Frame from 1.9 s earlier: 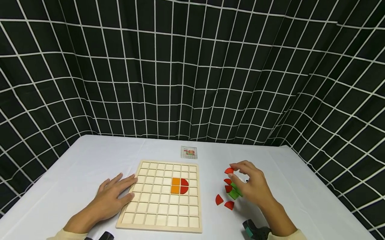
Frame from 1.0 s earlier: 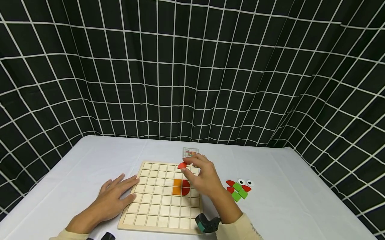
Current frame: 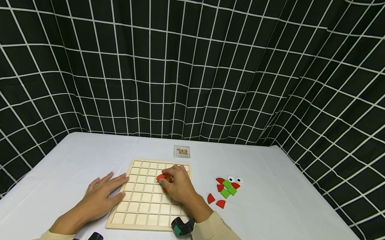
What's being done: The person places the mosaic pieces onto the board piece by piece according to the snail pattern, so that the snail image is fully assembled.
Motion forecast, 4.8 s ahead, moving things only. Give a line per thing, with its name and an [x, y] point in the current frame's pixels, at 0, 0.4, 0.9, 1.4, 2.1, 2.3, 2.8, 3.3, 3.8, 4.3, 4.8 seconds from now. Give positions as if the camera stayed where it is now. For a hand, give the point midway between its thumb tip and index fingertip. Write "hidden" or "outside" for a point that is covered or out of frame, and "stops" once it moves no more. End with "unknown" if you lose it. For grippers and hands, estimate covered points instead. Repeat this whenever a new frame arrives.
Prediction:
right hand: [164, 176] [162, 178] [163, 179] [166, 175] [202, 181] [215, 187] [223, 202] [224, 203] [223, 203] [223, 201] [224, 198]

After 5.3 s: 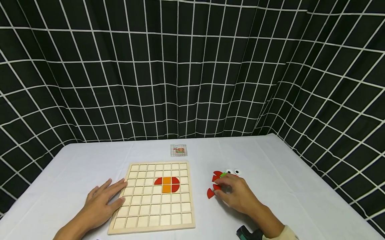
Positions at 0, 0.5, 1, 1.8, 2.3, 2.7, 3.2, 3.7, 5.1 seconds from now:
red quarter-circle tile: [217, 188] [190, 183] [163, 182] [155, 188] stops
right hand: [219, 188] [191, 186] [165, 184] [156, 189] [157, 189] [157, 188] [159, 187] [175, 173] [225, 182]

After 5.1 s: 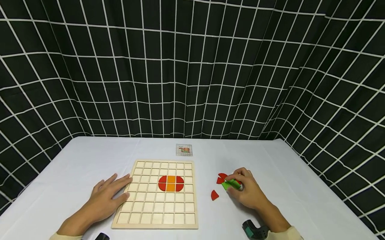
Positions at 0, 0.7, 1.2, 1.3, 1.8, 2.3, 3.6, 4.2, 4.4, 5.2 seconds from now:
green square tile: [227, 186] [226, 186] [228, 179] [228, 179] [215, 179] [189, 185] [170, 195] stops
right hand: [231, 185] [231, 188] [232, 181] [232, 180] [218, 183] [193, 188] [173, 196] [174, 197] [174, 196] [181, 190]

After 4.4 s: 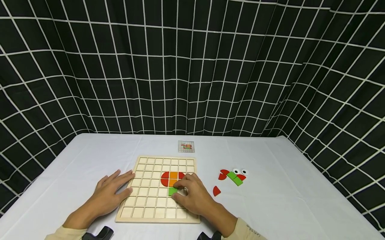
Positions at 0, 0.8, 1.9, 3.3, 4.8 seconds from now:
red quarter-circle tile: [242, 177] [242, 177] [242, 177] [245, 180] [215, 173]
right hand: [176, 192] [183, 186] [247, 172] [246, 181] [215, 173]

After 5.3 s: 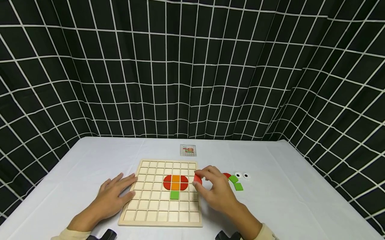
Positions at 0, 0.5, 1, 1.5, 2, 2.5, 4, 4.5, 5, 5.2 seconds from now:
red quarter-circle tile: [198, 180] [187, 188] [184, 194] stops
green square tile: [238, 187] [238, 187] [238, 187] [238, 187] [238, 187] hidden [238, 185] [235, 181] [227, 178] [221, 176]
right hand: [197, 179] [187, 187] [183, 194] [183, 195] [191, 186] [218, 174] [241, 185] [239, 183] [229, 181] [223, 179]

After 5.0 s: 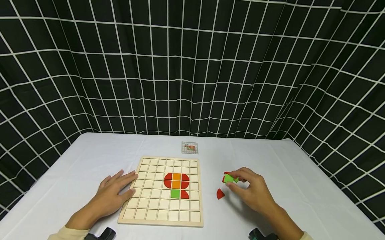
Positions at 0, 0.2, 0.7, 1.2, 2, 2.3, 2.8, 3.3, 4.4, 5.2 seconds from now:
green square tile: [229, 179] [223, 177] [202, 180] [176, 182] [164, 191] stops
right hand: [231, 181] [225, 180] [204, 182] [179, 184] [166, 191] [166, 192] [167, 194] [178, 185] [223, 183] [223, 195]

